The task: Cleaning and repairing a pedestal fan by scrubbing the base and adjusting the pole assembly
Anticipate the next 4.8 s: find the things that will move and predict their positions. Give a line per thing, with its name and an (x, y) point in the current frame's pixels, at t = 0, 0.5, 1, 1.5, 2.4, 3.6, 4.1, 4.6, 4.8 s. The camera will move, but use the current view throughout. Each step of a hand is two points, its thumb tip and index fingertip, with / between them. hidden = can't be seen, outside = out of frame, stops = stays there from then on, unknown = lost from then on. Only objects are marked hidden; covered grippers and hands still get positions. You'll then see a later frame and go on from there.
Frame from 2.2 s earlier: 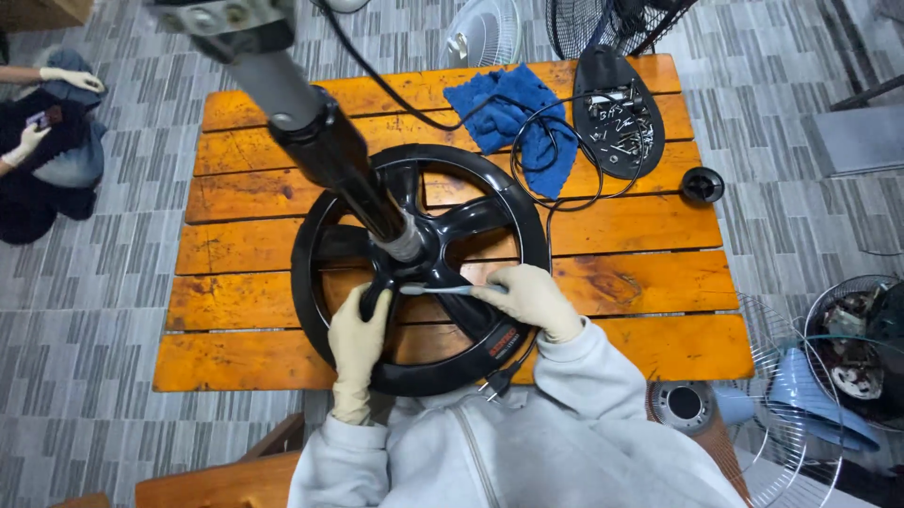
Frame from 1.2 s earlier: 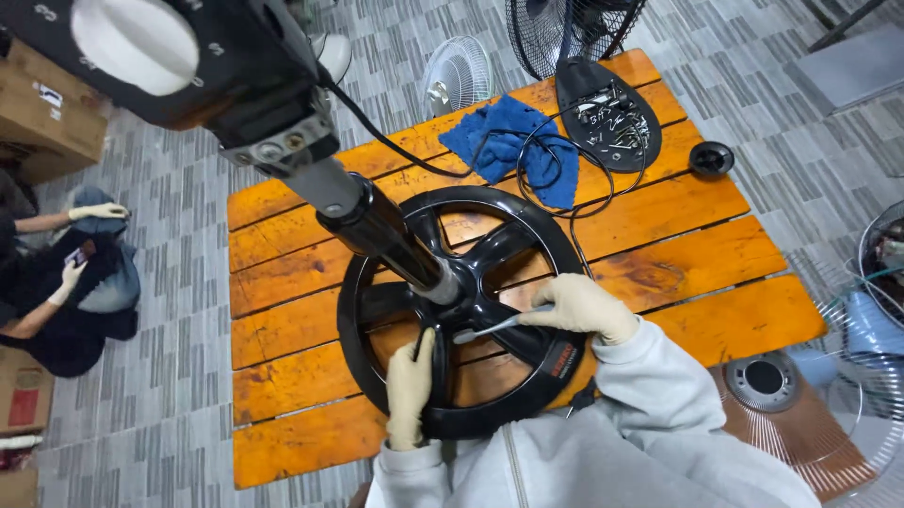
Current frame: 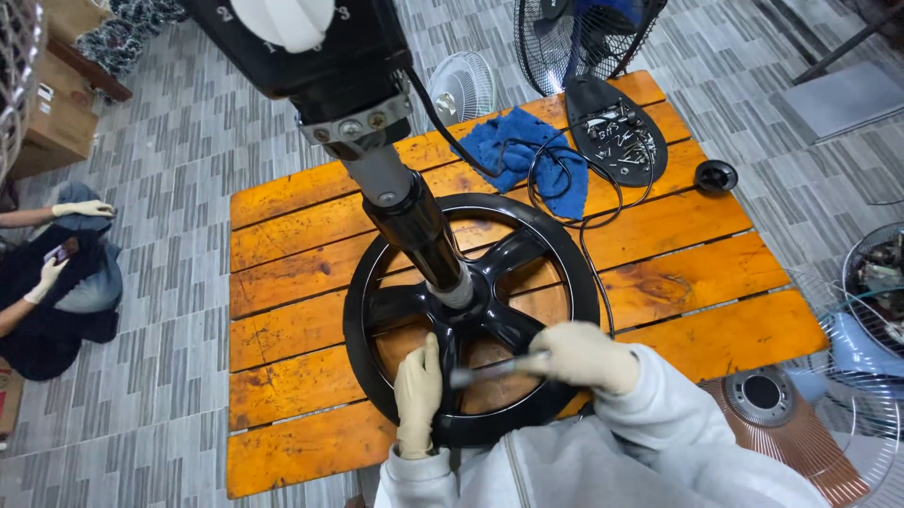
light blue toothbrush: (500, 370) (497, 383) (493, 351) (488, 402) (483, 375) (482, 358) (520, 312) (556, 329) (534, 318)
left hand: (431, 336)/(436, 375) (425, 339)/(431, 376) (429, 345)/(437, 367) (419, 354)/(431, 335) (420, 356)/(435, 335) (419, 350)/(433, 334) (428, 347)/(435, 333) stops
right hand: (507, 368)/(550, 371) (505, 382)/(538, 379) (505, 356)/(541, 361) (490, 398)/(529, 399) (499, 381)/(519, 387) (502, 362)/(519, 357) (540, 304)/(560, 311) (565, 322)/(590, 315) (557, 314)/(577, 324)

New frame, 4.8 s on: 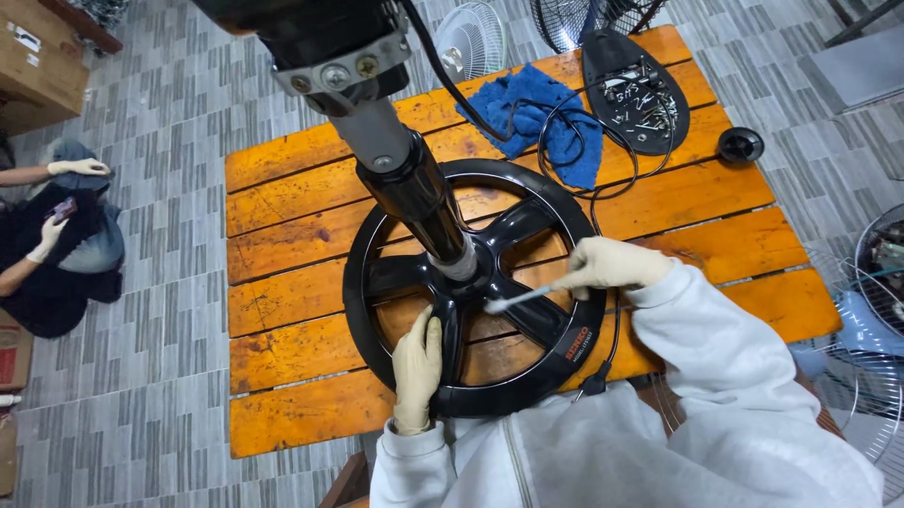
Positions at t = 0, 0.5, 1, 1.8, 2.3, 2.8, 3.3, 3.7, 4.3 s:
light blue toothbrush: (537, 292) (550, 319) (552, 303) (592, 318) (588, 252) (546, 267) (566, 255) (577, 249) (544, 250)
right hand: (560, 288)/(581, 299) (559, 315)/(585, 314) (567, 297)/(595, 310) (602, 311)/(633, 325) (608, 262)/(617, 297) (564, 287)/(556, 248) (587, 279)/(568, 247) (598, 274)/(580, 243) (561, 279)/(547, 244)

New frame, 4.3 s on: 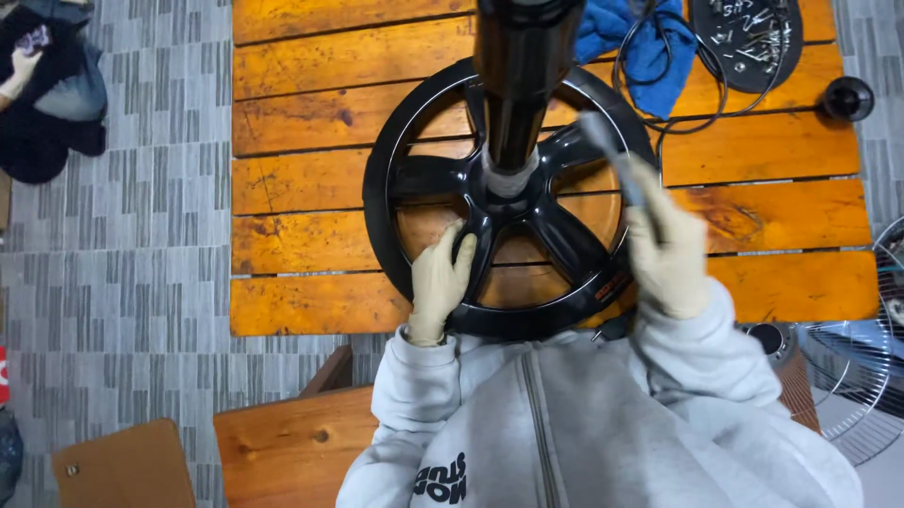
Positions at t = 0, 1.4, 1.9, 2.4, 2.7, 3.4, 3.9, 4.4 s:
light blue toothbrush: (621, 169) (528, 143) (456, 218) (410, 201) (417, 195) (444, 198) (354, 216) (362, 196)
left hand: (474, 236)/(466, 222) (466, 241)/(456, 222) (415, 234)/(422, 219) (399, 212)/(436, 224) (420, 195)/(412, 222) (450, 197)/(440, 212) (361, 200)/(360, 216) (365, 199)/(369, 186)
right hand: (631, 207)/(627, 164) (627, 167)/(557, 137) (496, 256)/(456, 212) (476, 275)/(449, 236) (539, 238)/(519, 232) (543, 235)/(521, 234) stops

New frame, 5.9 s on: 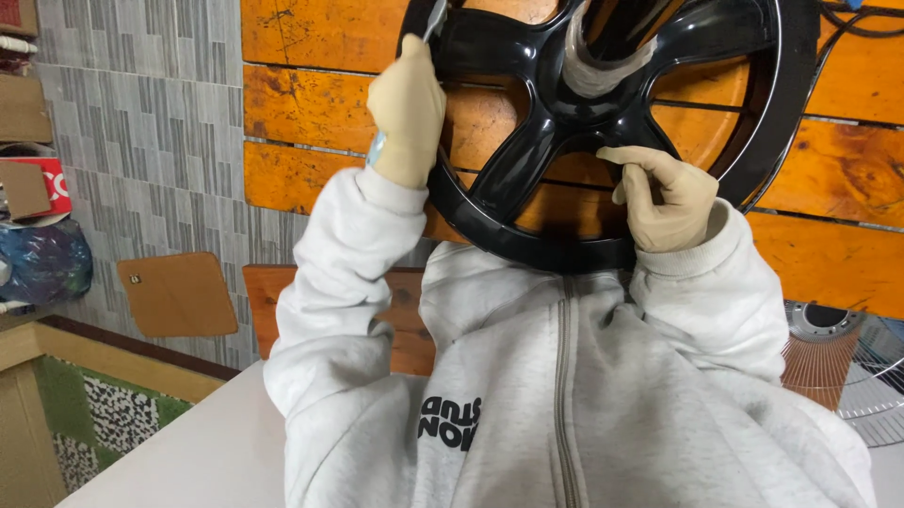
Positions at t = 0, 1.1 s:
light blue toothbrush: (411, 71) (409, 205)
left hand: (418, 70)/(417, 66) (413, 197)/(406, 200)

